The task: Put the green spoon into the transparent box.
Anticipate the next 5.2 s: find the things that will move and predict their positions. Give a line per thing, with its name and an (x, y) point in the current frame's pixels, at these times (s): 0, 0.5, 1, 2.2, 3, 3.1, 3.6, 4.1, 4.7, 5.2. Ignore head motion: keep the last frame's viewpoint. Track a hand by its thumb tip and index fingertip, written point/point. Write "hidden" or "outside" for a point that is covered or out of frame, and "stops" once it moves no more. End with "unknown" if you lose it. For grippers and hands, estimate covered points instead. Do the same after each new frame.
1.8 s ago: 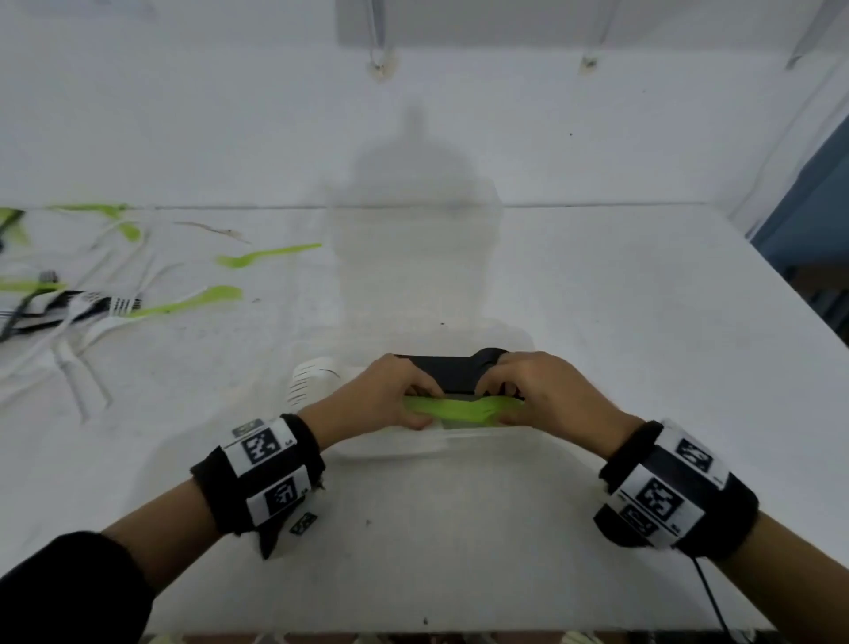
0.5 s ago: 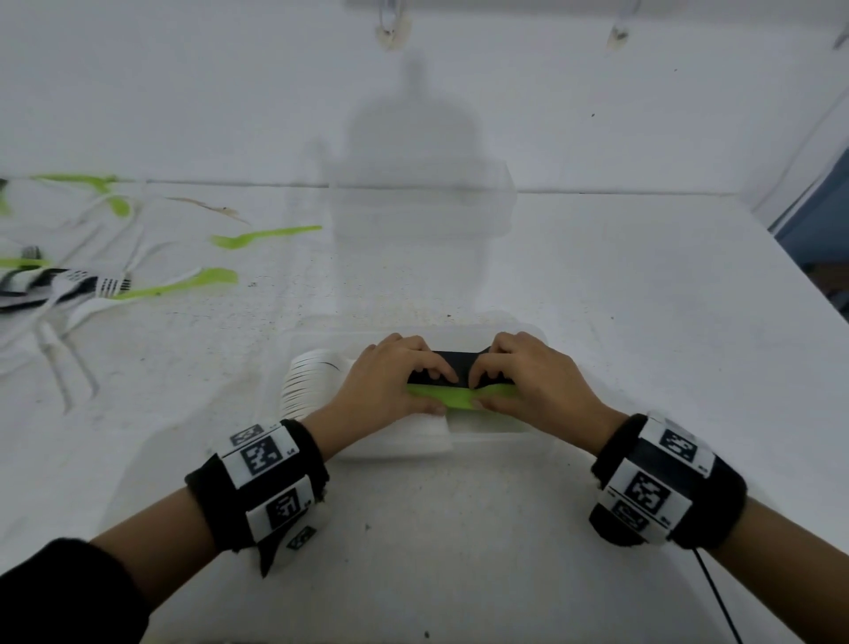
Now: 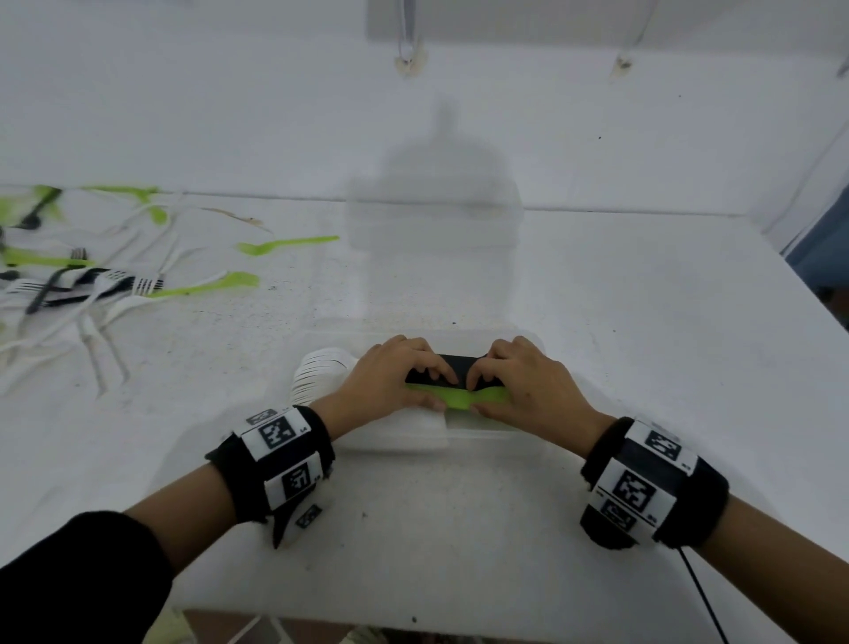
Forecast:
stack of green plastic spoons: (458, 397) (419, 407) hidden hidden hidden hidden hidden hidden hidden hidden
left hand: (450, 407)/(458, 379) (333, 361)/(345, 349) outside outside outside outside outside outside outside outside
right hand: (467, 400)/(465, 381) (365, 381)/(357, 359) outside outside outside outside outside outside outside outside

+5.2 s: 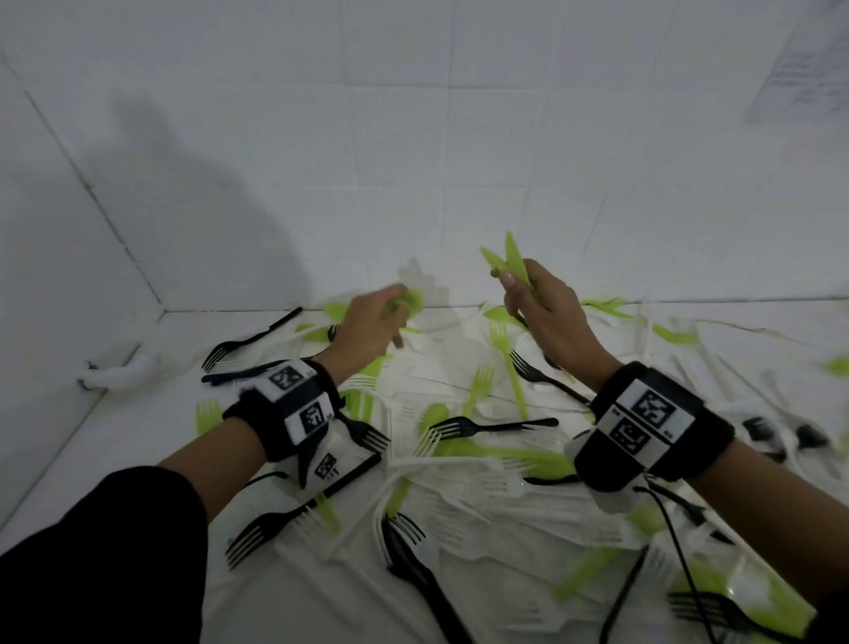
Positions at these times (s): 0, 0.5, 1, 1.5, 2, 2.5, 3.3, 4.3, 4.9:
bunch of green plastic spoons: (409, 301) (443, 397) (407, 363) (356, 310) (372, 358) (287, 323) (287, 306) (280, 306) (264, 306)
bunch of green plastic spoons: (513, 268) (515, 354) (472, 406) (473, 374) (468, 309) (353, 328) (409, 285) (368, 315) (379, 319)
left hand: (403, 307)/(410, 302) (449, 418)/(429, 388) (404, 343)/(414, 340) (366, 313)/(362, 320) (375, 373)/(354, 362) (298, 285)/(294, 301) (302, 303)/(306, 309) (296, 305)/(289, 303) (284, 255)/(278, 268)
right hand: (503, 271)/(502, 292) (495, 386)/(509, 380) (477, 446)/(482, 416) (463, 392)/(483, 392) (436, 316)/(447, 305) (348, 351)/(368, 329) (386, 294)/(394, 308) (381, 334)/(380, 309) (390, 335)/(402, 318)

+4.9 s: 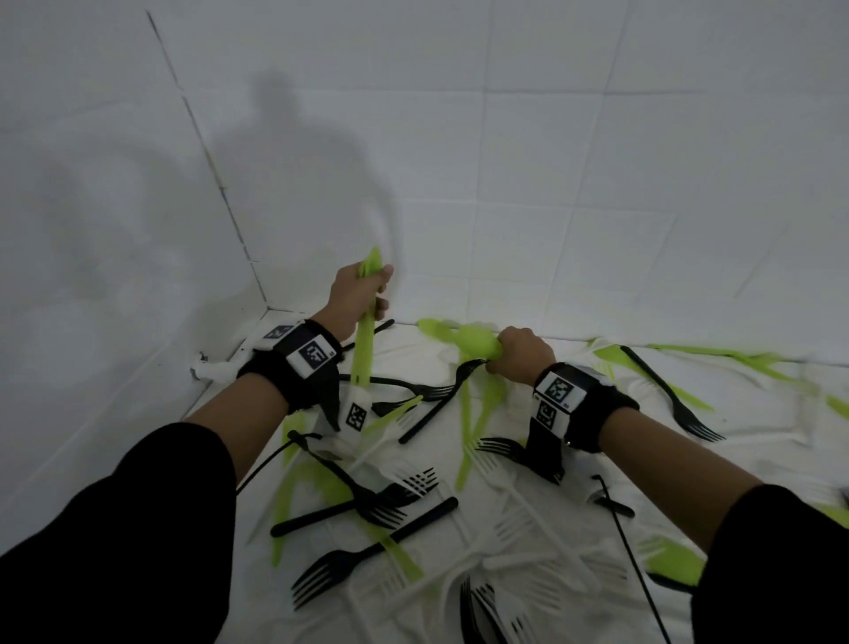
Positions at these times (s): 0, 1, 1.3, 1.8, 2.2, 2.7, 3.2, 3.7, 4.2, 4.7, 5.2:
bunch of green plastic spoons: (366, 319) (416, 283) (368, 315) (390, 402) (430, 457) (393, 550) (456, 525) (477, 512) (472, 534) (414, 519) (424, 523)
bunch of green plastic spoons: (478, 344) (527, 351) (513, 369) (594, 376) (575, 487) (537, 490) (514, 494) hidden hidden hidden hidden
white plastic spoons: hidden hidden hidden hidden hidden hidden hidden hidden hidden (474, 512) (587, 472)
left hand: (391, 268)/(385, 282) (431, 293)/(426, 296) (386, 256)/(391, 261) (422, 343)/(421, 346) (468, 359)/(445, 385) (474, 515)/(448, 517) (488, 450)/(488, 452) (477, 435)/(486, 439) (511, 433)/(511, 458) (453, 427)/(446, 429) (485, 460)/(496, 464)
right hand: (488, 364)/(502, 346) (526, 377)/(529, 365) (515, 389)/(532, 367) (563, 385)/(571, 394) (516, 463)/(517, 481) (507, 502)/(524, 483) (484, 489)/(492, 449) (488, 472)/(484, 443) (494, 462)/(527, 470) (494, 551)/(498, 526) (574, 502)/(592, 506)

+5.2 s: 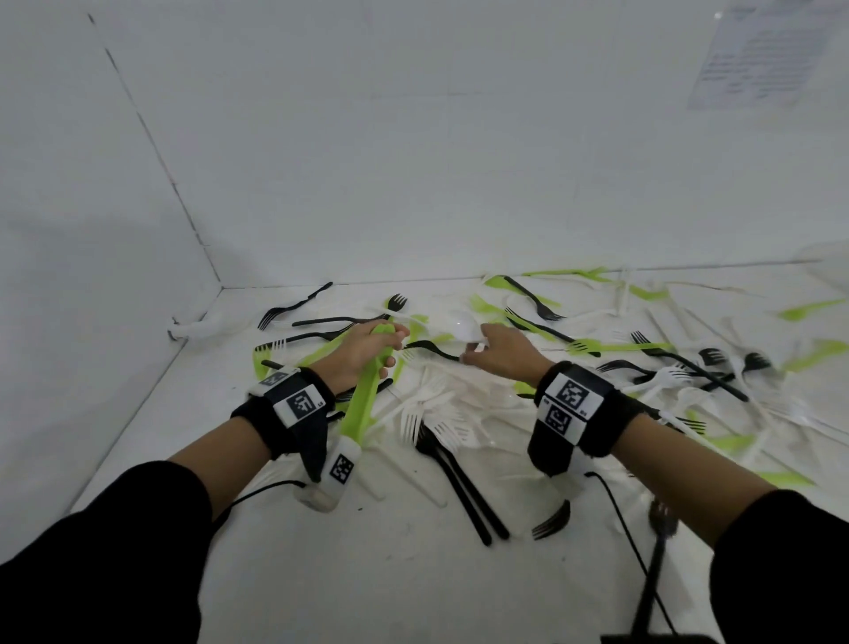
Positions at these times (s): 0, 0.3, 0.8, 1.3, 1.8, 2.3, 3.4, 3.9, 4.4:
bunch of green plastic spoons: (367, 382) (395, 380) (400, 390) (407, 385) (408, 385) (271, 361) (308, 404) (440, 428) (609, 438)
white plastic spoons: (467, 332) (531, 362) (536, 352) (450, 319) (423, 359) (394, 402) (413, 412) (530, 449) (799, 485)
green plastic spoon: (527, 388) (527, 388) (523, 362) (416, 383) hidden hidden hidden hidden hidden
left hand: (403, 337)/(409, 335) (439, 334)/(442, 337) (446, 345)/(445, 346) (420, 323)/(437, 322) (396, 327)/(391, 327) (297, 306)/(299, 300) (362, 361)/(362, 361) (513, 405)/(510, 406) (685, 420)/(695, 419)
right hand: (462, 352)/(473, 353) (536, 384)/(530, 364) (512, 368)/(527, 358) (416, 323)/(420, 331) (399, 369)/(401, 373) (398, 390)/(398, 388) (417, 398)/(417, 392) (547, 444)/(538, 431) (828, 491)/(803, 460)

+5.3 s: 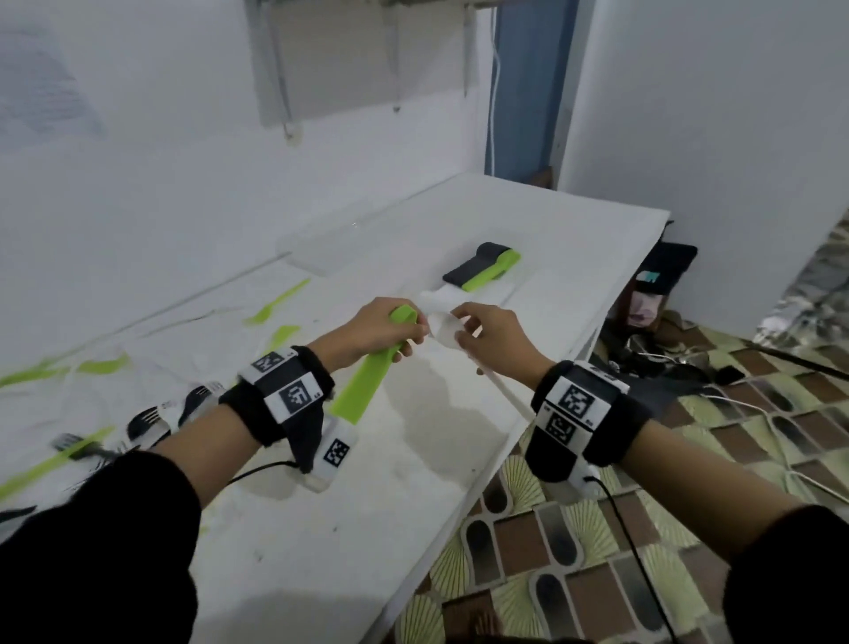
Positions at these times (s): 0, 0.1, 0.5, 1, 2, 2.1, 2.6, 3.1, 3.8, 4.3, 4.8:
bunch of green plastic spoons: (373, 367) (390, 337) (399, 298) (409, 304) (413, 290) (414, 289) (431, 304) (423, 305) (419, 307) (425, 302) (438, 281)
white plastic spoons: (475, 356) (494, 334) (457, 259) (443, 268) (431, 278) (432, 278) (475, 283) (473, 290) (471, 299) (464, 303) hidden
left hand: (422, 332)/(425, 332) (435, 305)/(438, 304) (435, 279)/(438, 277) (423, 290)/(421, 290) (422, 290)/(413, 285) (425, 288)/(414, 284) (461, 306)/(450, 298) (448, 305)/(439, 295) (449, 308)/(426, 294) (453, 307)/(442, 298) (463, 279)/(423, 220)
right hand: (460, 330)/(449, 315) (472, 306)/(460, 295) (471, 256)/(464, 253) (443, 257)/(439, 254) (435, 266)/(428, 269) (437, 265)/(430, 268) (482, 285)/(479, 276) (485, 290)/(477, 292) (474, 298)/(470, 302) (468, 300)/(480, 299) (468, 262)/(451, 244)

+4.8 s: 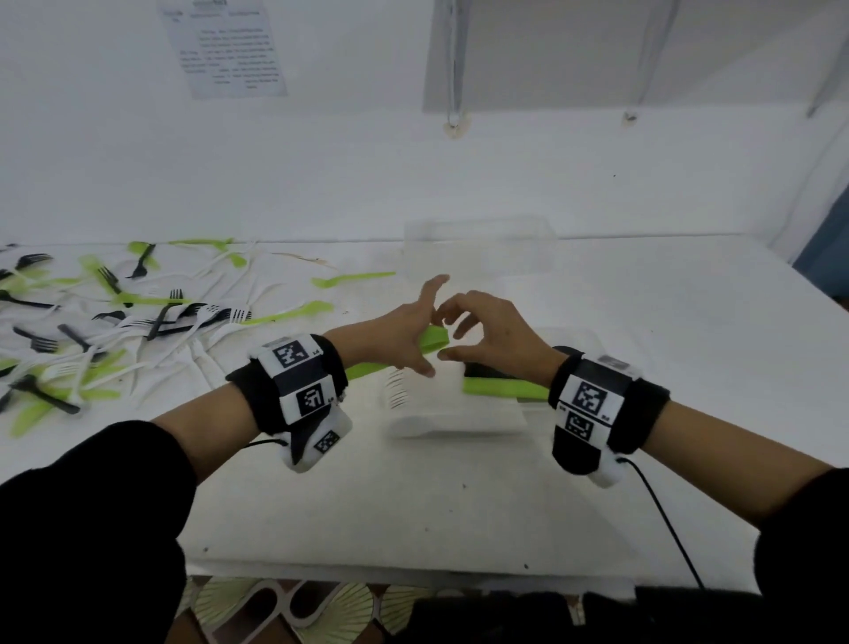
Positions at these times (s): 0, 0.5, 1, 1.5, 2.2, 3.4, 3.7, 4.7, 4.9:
stack of green plastic spoons: (515, 389) (515, 389) (515, 389) (515, 389) (515, 389) (550, 396) (543, 394) (526, 382) (527, 381)
bunch of green plastic spoons: (398, 353) (510, 346) (531, 390) (536, 392) (537, 395) (474, 372) (459, 379) (501, 390) (506, 397)
left hand: (434, 371)/(446, 277) (513, 368)/(516, 342) (534, 399)/(542, 382) (528, 394)/(537, 385) (523, 395)/(529, 387) (471, 384)/(474, 367) (451, 389)/(456, 373) (497, 400)/(500, 385) (499, 402)/(507, 391)
right hand: (438, 356)/(439, 323) (554, 353)/(560, 340) (581, 397)/(563, 384) (570, 396)/(553, 375) (570, 395)/(563, 386) (577, 399)/(564, 377) (550, 398)/(549, 376) (573, 384)/(563, 371) (581, 380)/(564, 372)

